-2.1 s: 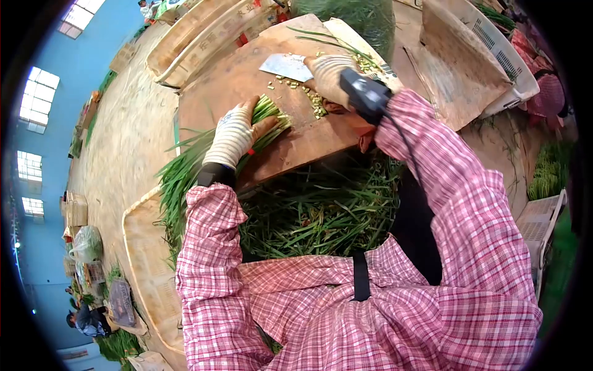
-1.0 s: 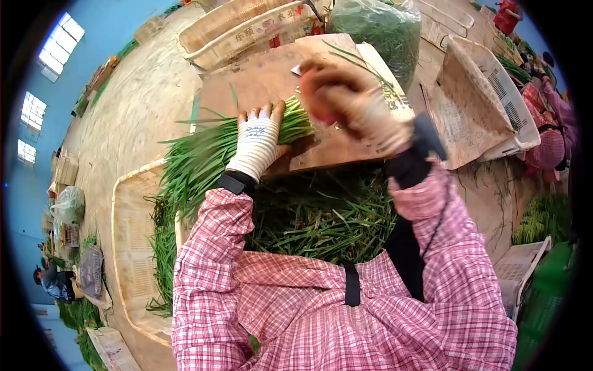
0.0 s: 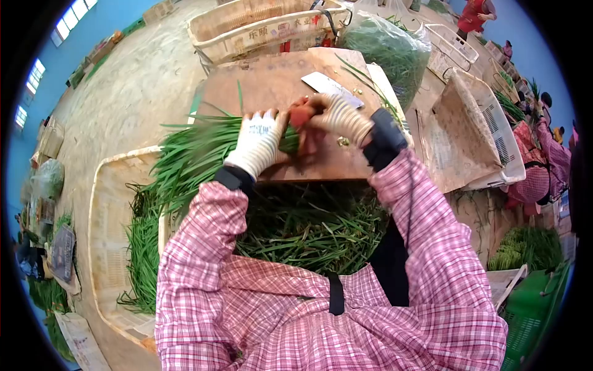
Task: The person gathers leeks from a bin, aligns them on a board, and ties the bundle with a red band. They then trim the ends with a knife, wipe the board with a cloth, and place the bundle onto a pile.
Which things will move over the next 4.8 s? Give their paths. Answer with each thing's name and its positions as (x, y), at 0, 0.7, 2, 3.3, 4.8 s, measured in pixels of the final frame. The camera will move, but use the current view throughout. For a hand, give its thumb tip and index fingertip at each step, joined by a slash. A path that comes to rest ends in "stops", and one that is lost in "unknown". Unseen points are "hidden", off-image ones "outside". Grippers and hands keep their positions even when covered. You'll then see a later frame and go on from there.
leek bundle tied with red band: (227, 142) (220, 128) (217, 122) (210, 128) (217, 129)
reddish-orange cloth: (304, 121) (331, 98) (314, 107) (284, 124) (278, 114)
left hand: (282, 153)/(282, 112) (270, 134)/(270, 99) (278, 118)/(269, 96) (270, 107)/(267, 93) (274, 111)/(271, 102)
right hand: (312, 119)/(309, 109) (334, 102)/(325, 91) (323, 111)/(311, 94) (299, 111)/(288, 102) (299, 109)/(283, 94)

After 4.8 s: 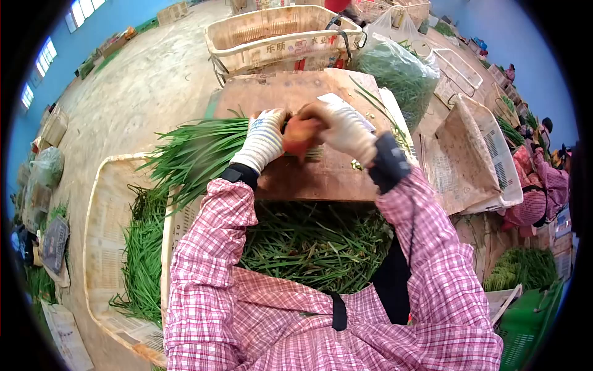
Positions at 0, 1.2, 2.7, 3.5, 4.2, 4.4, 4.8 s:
leek bundle tied with red band: (233, 142) (241, 146) (243, 150) (244, 150) (243, 146) stops
reddish-orange cloth: (301, 134) (365, 117) hidden (383, 162) stops
single leek stalk: hidden hidden hidden hidden (386, 91) (358, 94) (379, 110)
left hand: (292, 130)/(290, 121) (291, 139)/(296, 123) (299, 164)/(299, 139) (295, 162)/(301, 142) (299, 167)/(297, 119) (294, 166)/(293, 118) (293, 165)/(291, 118)
right hand: (321, 131)/(306, 115) (373, 116)/(365, 96) (334, 142)/(334, 138) (325, 146)/(328, 144) (450, 68)/(451, 70) (390, 93)/(395, 85) (312, 120)/(319, 105)

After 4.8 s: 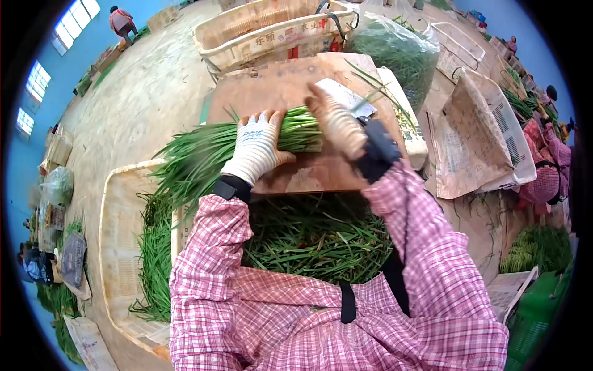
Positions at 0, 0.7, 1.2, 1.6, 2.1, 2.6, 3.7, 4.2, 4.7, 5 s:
leek bundle tied with red band: (233, 144) (233, 140) (232, 142) (238, 169) (240, 168) (233, 171) (254, 199) (293, 202) (278, 229) (263, 223)
single leek stalk: hidden hidden hidden hidden (312, 146) (362, 121) (354, 143) hidden hidden hidden
left hand: (290, 159)/(283, 111) (287, 150)/(283, 110) (288, 155)/(282, 108) (286, 191)/(292, 149) (292, 188)/(295, 141) (278, 190)/(259, 141) (258, 224)/(286, 202) (303, 223)/(302, 208) (304, 243)/(292, 223) (307, 252)/(292, 230)
right hand: (304, 110)/(311, 93) (338, 108)/(338, 102) (353, 119)/(353, 114) (339, 127)/(330, 114) (335, 150)/(335, 140) (409, 112)/(410, 107) (327, 245)/(316, 234) (353, 224)/(349, 208) (349, 250)/(354, 237) (337, 253)/(341, 246)

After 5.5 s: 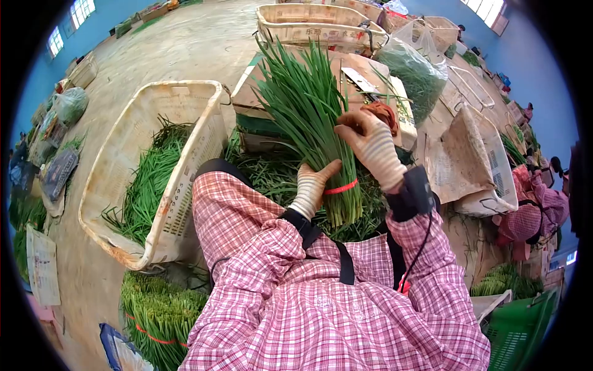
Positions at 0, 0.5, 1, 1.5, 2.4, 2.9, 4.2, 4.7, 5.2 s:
leek bundle tied with red band: (315, 125) (314, 121) (299, 136) (88, 324) hidden hidden hidden hidden hidden
reddish-orange cloth: (383, 115) (383, 115) (383, 115) (383, 115) (383, 115) (383, 115) (383, 115) (383, 115) (349, 147)
red tie band: hidden hidden hidden hidden hidden hidden (448, 263) (399, 176) (368, 155)
left hand: (338, 162)/(326, 152) (339, 164)/(324, 148) (327, 165)/(312, 141) (84, 334)/(79, 293) (221, 370)/(232, 364) (205, 248)/(212, 252) (211, 194)/(215, 193) (380, 138)/(380, 143) (360, 123)/(358, 121)
right hand: (339, 131)/(341, 122) (325, 135)/(326, 126) (338, 123)/(324, 103) (363, 106)/(355, 102) (384, 113)/(377, 109) (408, 287)/(407, 280) (437, 268)/(437, 267) (393, 149)/(390, 142) (374, 107)/(372, 105)

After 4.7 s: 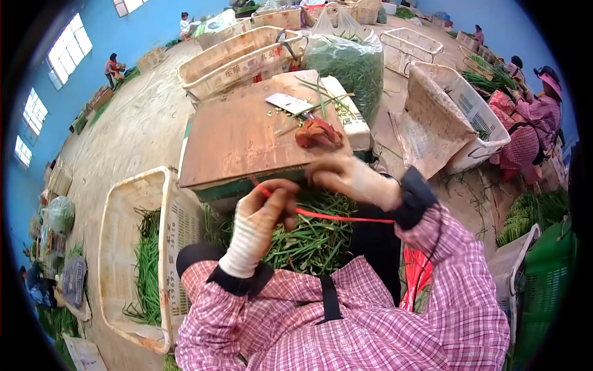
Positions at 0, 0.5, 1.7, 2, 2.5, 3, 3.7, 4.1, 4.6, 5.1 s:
cleaver with black handle: (296, 106) (296, 106) (306, 96) (288, 151) (308, 147) (271, 123) (313, 141) (311, 95) (287, 97) (287, 97)
reddish-orange cloth: (319, 135) (296, 179) (297, 227) (297, 229) (304, 229) (303, 235) (304, 230) (307, 192) (317, 126) (305, 126)
red tie band: (324, 216) (304, 195) (294, 250) (296, 255) (303, 257) (307, 267) (301, 257) (294, 205) (298, 124) (274, 123)
left hand: (284, 190)/(294, 188) (282, 164)/(282, 160) (278, 217)/(282, 204) (278, 218)/(283, 205) (288, 221)/(292, 207) (285, 231)/(289, 215) (286, 219)/(292, 201) (285, 177)/(291, 165) (290, 110)/(292, 111) (216, 127)/(225, 128)
right hand: (318, 182)/(314, 173) (295, 135)/(295, 132) (326, 111)/(326, 107) (320, 150)/(314, 146) (335, 156)/(325, 148) (297, 136)/(294, 131) (342, 150)/(342, 143) (325, 109)/(332, 104) (346, 91)/(345, 87) (326, 115)/(320, 112)

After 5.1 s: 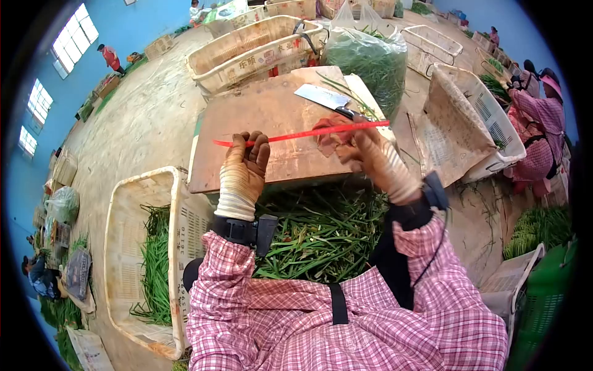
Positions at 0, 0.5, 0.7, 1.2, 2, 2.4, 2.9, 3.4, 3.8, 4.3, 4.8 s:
red tie band: (301, 134) (293, 138) (287, 140) (259, 135) (240, 140) stops
handful of loose leeks: hidden hidden hidden hidden (149, 288) (149, 288) (149, 288) (149, 288) (155, 258) (146, 259) (170, 256)
left hand: (233, 136)/(244, 136) (214, 146)/(220, 140) (210, 144)/(216, 133) (213, 132)/(215, 133) (119, 221)/(122, 220) (131, 282)/(132, 281) (173, 314)/(175, 314) (120, 251)/(118, 251) (159, 256)/(149, 262) (148, 261)/(140, 261) (183, 249)/(164, 233)
right hand: (364, 133)/(355, 125) (377, 106)/(358, 103) (372, 103)/(355, 101) (307, 108)/(304, 113) (281, 142)/(282, 145) (183, 197)/(184, 194) (153, 224)/(151, 223) (150, 216)/(149, 215) (152, 220)/(147, 218) stops

